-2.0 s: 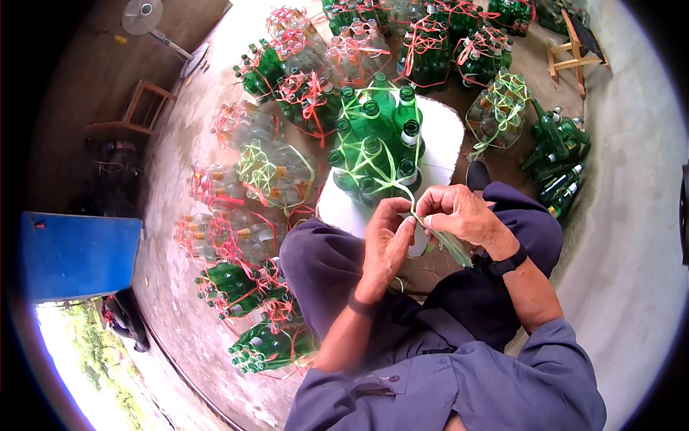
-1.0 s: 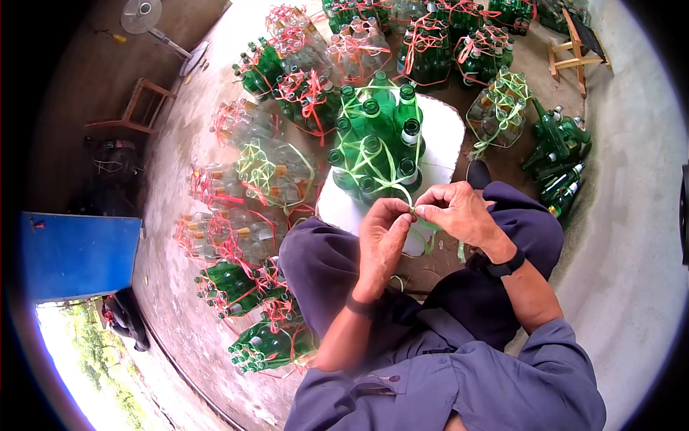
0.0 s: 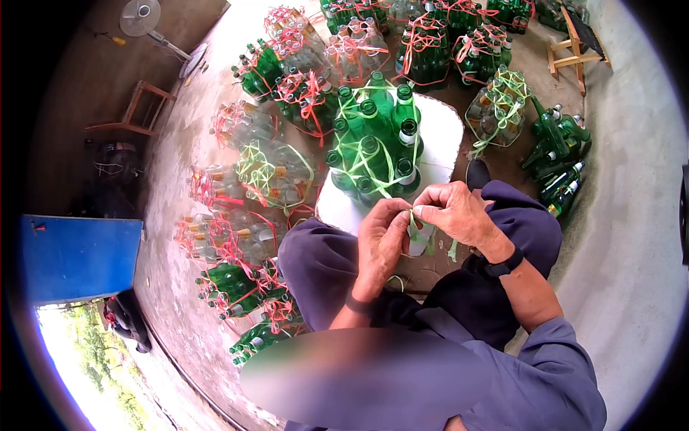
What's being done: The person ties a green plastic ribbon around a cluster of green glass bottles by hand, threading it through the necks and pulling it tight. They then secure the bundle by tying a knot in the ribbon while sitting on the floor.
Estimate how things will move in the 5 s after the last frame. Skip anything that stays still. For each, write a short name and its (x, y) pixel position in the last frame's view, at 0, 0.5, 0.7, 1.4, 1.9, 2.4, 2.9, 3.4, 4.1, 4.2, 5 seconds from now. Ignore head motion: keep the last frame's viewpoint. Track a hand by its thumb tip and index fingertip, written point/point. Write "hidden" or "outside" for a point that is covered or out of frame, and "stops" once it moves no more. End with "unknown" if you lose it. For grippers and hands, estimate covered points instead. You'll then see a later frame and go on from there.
green plastic ribbon: (411, 212) (406, 208) (402, 203) (400, 205) (400, 205) (398, 204) stops
left hand: (406, 209)/(409, 205) (400, 207)/(400, 202) (409, 213)/(405, 209) (408, 216)/(405, 215) (406, 216)/(402, 212) (401, 216)/(400, 214) (400, 215)/(400, 212) (399, 218)/(400, 214) (398, 220)/(401, 215) (398, 220)/(401, 215) (389, 210)/(391, 211)
right hand: (419, 208)/(417, 212) (416, 207)/(416, 208) (415, 205)/(414, 207) (411, 211)/(411, 207) (412, 204)/(412, 209) (407, 206)/(406, 210) (409, 212)/(406, 204) (411, 214)/(408, 206) (407, 217)/(410, 210) (407, 217)/(411, 211) (407, 210)/(410, 205)

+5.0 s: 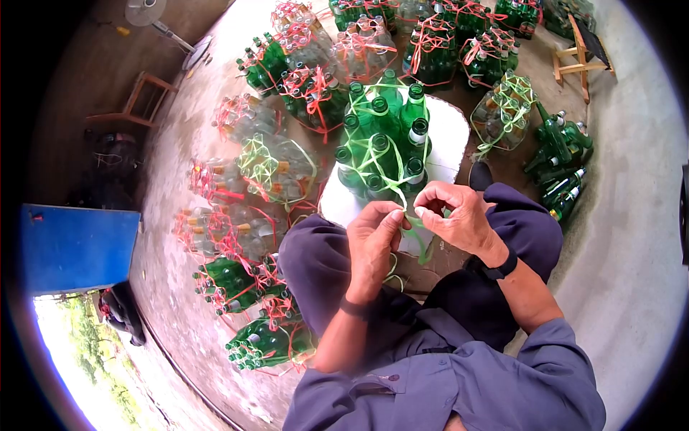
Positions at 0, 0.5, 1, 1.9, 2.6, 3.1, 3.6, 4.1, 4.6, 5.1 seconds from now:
left hand: (399, 209)/(402, 209) (403, 211)/(404, 210) (407, 213)/(409, 212) (412, 223)/(412, 215) (410, 229)/(411, 226) (410, 224)/(410, 222) (405, 221)/(400, 218) (409, 218)/(405, 214) (408, 216)/(402, 213) (407, 220)/(401, 221)
right hand: (417, 209)/(421, 204) (411, 215)/(416, 208) (415, 215)/(421, 211) (420, 218)/(424, 216) (419, 221)/(423, 221) (417, 211)/(419, 220) (415, 204)/(418, 212) (411, 208)/(414, 208) (411, 212)/(415, 211) (410, 219)/(415, 218)

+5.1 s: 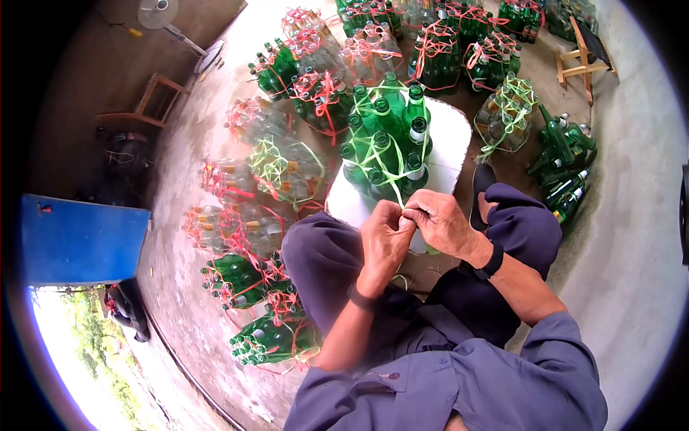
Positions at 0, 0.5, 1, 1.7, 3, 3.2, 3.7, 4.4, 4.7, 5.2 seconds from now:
green plastic ribbon: (401, 200) (400, 201) (400, 201) (402, 200) (405, 201) (406, 201) (406, 202) (413, 196) (408, 201) (409, 202)
right hand: (408, 210)/(413, 209) (406, 211)/(409, 215) (407, 211)/(410, 214) (409, 206)/(414, 208) (410, 205)/(412, 206) (411, 205)/(413, 208) (411, 206)/(415, 217) (417, 198)/(420, 209) (413, 205)/(417, 216) (413, 206)/(417, 215)

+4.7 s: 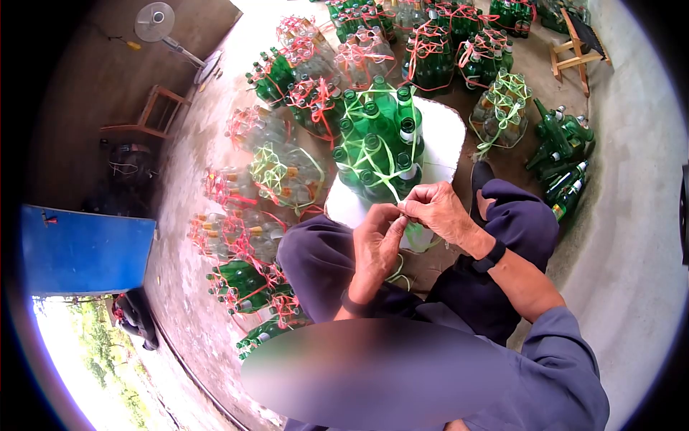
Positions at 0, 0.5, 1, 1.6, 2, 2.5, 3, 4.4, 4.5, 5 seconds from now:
left hand: (403, 215)/(400, 210) (399, 215)/(401, 211) (392, 214)/(394, 215) (395, 215)/(398, 216) (395, 220)/(399, 217) (406, 229)/(407, 223) (399, 221)/(404, 221) (401, 222)/(405, 221) (401, 221)/(404, 221) (395, 217)/(399, 215)
right hand: (404, 203)/(408, 213) (403, 204)/(408, 212) (405, 223)/(404, 218) (406, 218)/(406, 216) (412, 207)/(409, 204) (415, 203)/(412, 202) (419, 218)/(413, 223) (414, 218)/(411, 214) (413, 216)/(411, 212) (410, 211)/(410, 214)

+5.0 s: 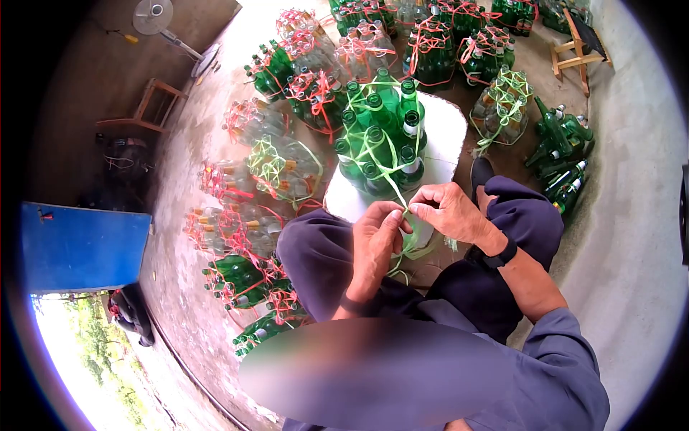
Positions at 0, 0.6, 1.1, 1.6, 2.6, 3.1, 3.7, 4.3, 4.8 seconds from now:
right hand: (414, 205)/(414, 208) (413, 209)/(414, 212) (411, 213)/(414, 216) (405, 207)/(407, 217) (403, 193)/(405, 202) (404, 193)/(406, 203) (404, 199)/(406, 209) (402, 201)/(406, 212) (405, 190)/(411, 206)

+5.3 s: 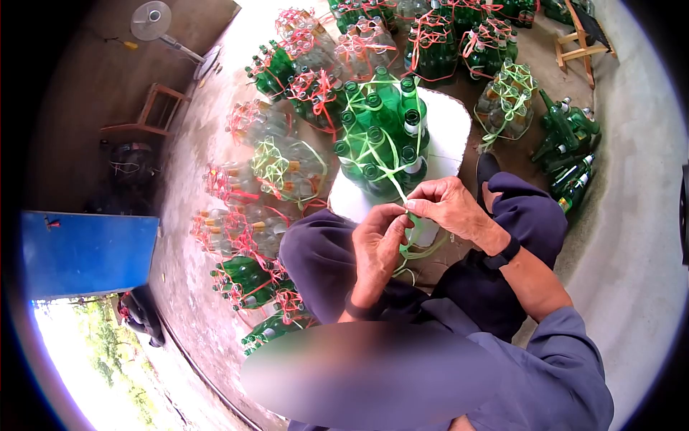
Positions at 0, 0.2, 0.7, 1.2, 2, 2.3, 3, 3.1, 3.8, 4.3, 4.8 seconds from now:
left hand: (405, 216)/(406, 210) (405, 217)/(405, 211) (391, 212)/(388, 204) (395, 218)/(383, 214) (403, 218)/(396, 213) stops
right hand: (410, 200)/(409, 208) (410, 206)/(410, 209) (409, 210)/(410, 215) stops

